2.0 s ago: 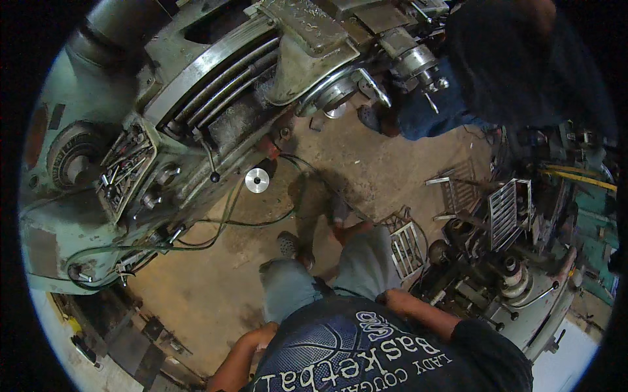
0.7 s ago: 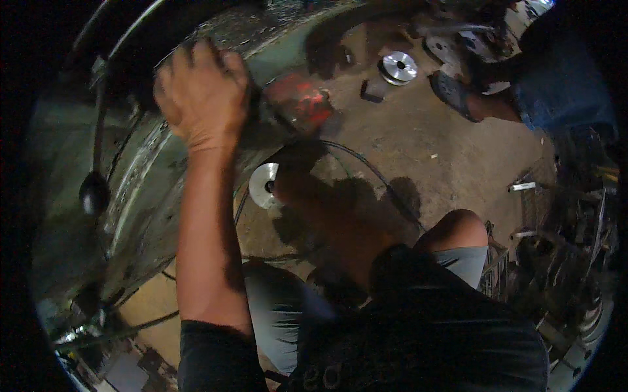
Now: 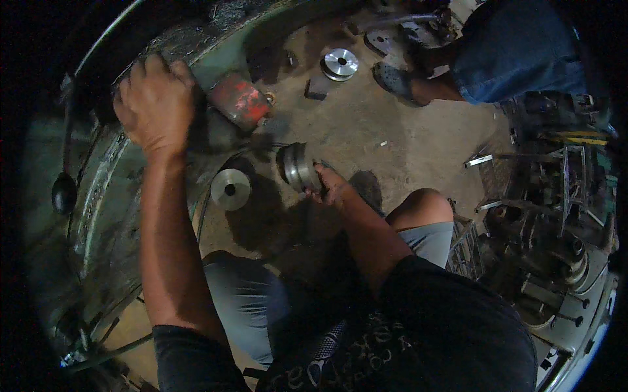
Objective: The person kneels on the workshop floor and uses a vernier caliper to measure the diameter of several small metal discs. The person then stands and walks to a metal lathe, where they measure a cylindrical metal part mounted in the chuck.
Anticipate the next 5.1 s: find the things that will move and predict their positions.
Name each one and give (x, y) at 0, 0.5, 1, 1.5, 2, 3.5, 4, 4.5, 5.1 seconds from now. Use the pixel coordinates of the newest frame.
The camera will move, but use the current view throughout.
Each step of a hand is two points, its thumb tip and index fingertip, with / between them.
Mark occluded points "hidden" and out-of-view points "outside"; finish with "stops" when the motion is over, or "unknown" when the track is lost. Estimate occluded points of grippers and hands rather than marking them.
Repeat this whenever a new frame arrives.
grooved silver metal pulley: (300, 167) (319, 152) (263, 224) (223, 242) stops
grooved silver metal pulley: (231, 189) (231, 189) (231, 189) (231, 189) (230, 187) (326, 139) (335, 136) (335, 132) (314, 120)
left hand: (173, 64)/(156, 70) (173, 60)/(158, 65) (169, 64)/(154, 68) (166, 68)/(152, 72) (162, 70)/(144, 62) (150, 72)/(133, 68) (150, 71)/(133, 64) (151, 72)/(132, 67) (149, 75)/(130, 69)
right hand: (309, 166)/(303, 178) (328, 150)/(318, 159) (269, 223)/(272, 218) (215, 234)/(215, 232) (233, 209)/(224, 199) (310, 140)/(326, 135) (314, 135)/(336, 136) (319, 126)/(333, 129) (300, 124)/(319, 120)

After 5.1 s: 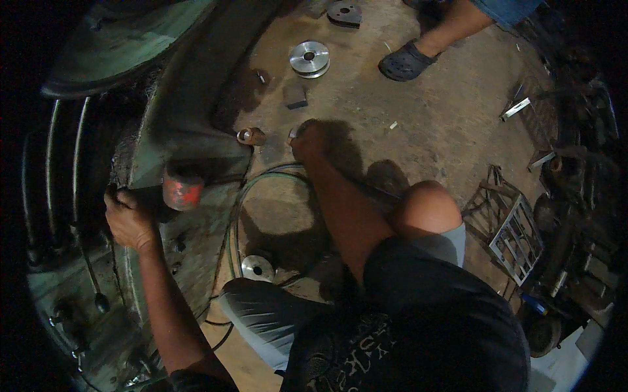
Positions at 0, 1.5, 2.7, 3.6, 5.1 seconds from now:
grooved silver metal pulley: (298, 134) (284, 130) (290, 127) stops
dark steel block: (295, 96) (295, 96) (306, 98) (299, 113) (303, 110)
left hand: (120, 192)/(110, 188) (114, 195)/(103, 195) (112, 198)/(98, 201) (115, 190)/(102, 191) (117, 191)/(107, 190)
right hand: (291, 141)/(310, 128) (299, 134)/(299, 123) (315, 110)/(319, 103) (303, 122)/(285, 104) (312, 109)/(302, 103)

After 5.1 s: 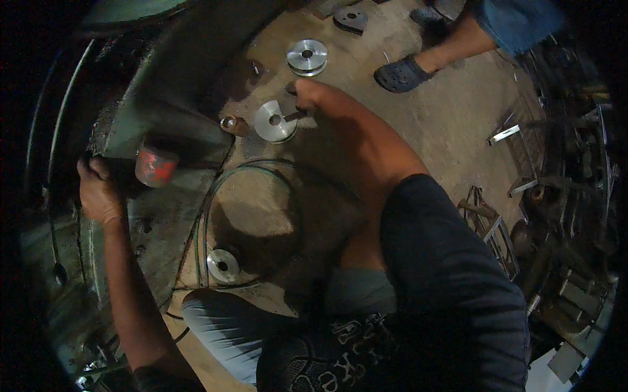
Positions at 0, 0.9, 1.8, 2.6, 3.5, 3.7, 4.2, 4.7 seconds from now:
dark steel block: (291, 107) (291, 109) (289, 108) (291, 108) (312, 83) (323, 90) (302, 157) (294, 112)
left hand: (93, 158)/(84, 156) (92, 160)/(82, 158) (94, 159)/(85, 156) (99, 156)/(90, 154) (103, 151)/(95, 152) stops
right hand: (301, 107)/(292, 99) (292, 110)/(287, 102) (298, 110)/(288, 100) (302, 112)/(291, 95) (320, 90)/(308, 71) (338, 79)/(311, 68) (377, 119)/(255, 130) (303, 116)/(290, 94)

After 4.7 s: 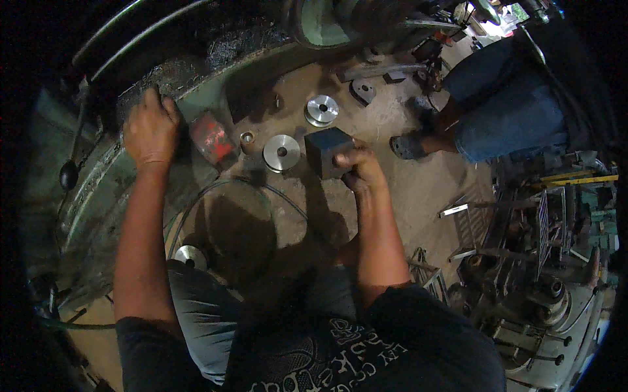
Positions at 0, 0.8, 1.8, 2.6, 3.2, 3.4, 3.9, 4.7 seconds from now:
dark steel block: (329, 153) (311, 145) (301, 147) (297, 146) (295, 145) (299, 146) (311, 151) (304, 157)
left hand: (167, 100)/(154, 94) (160, 96)/(147, 84) (151, 100)/(137, 85) (146, 98)/(132, 90) (144, 98)/(131, 89) (143, 98)/(130, 90) (144, 100)/(129, 91) (150, 99)/(136, 88)
right hand: (341, 159)/(330, 140) (314, 138)/(313, 146) (301, 143)/(304, 140) (295, 145)/(299, 138) (294, 143)/(297, 142) (298, 144)/(301, 139) (310, 149)/(317, 144) (306, 164)/(307, 150)

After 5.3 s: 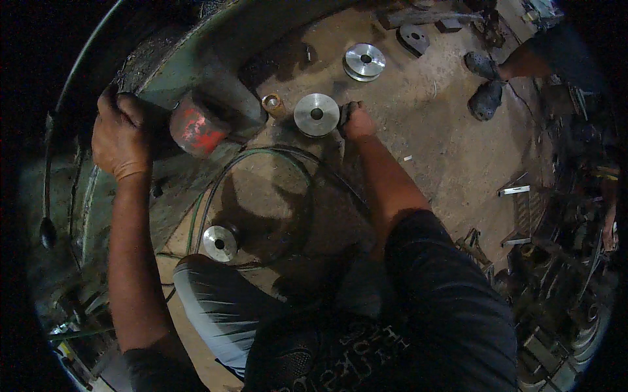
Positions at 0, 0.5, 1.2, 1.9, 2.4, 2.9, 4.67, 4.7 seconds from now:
dark steel block: (345, 116) (336, 115) (334, 118) (335, 118) (337, 118) (337, 119) (332, 123) (332, 123)
right hand: (345, 120)/(351, 107) (342, 120)/(342, 102) (339, 126)/(336, 107) (336, 128)/(334, 106) (343, 124)/(334, 103) (340, 131)/(336, 106) (337, 125)/(349, 116) (337, 125)/(348, 117)

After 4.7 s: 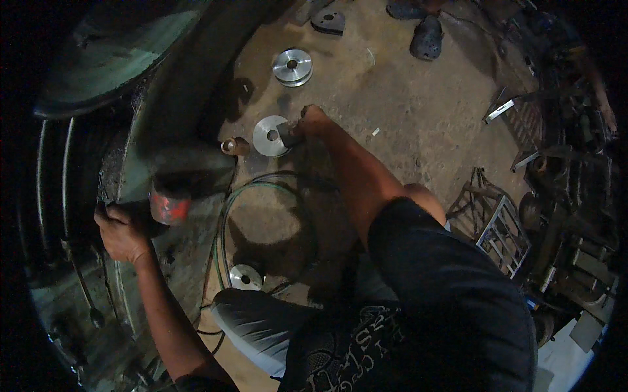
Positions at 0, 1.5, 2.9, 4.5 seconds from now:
dark steel block: (290, 133) (304, 129) (308, 108) (256, 244)
left hand: (109, 207)/(99, 206) (115, 195)/(102, 194) stops
right hand: (294, 133)/(303, 121) (301, 115)/(299, 120) (308, 97)/(313, 98) (251, 253)/(254, 244)

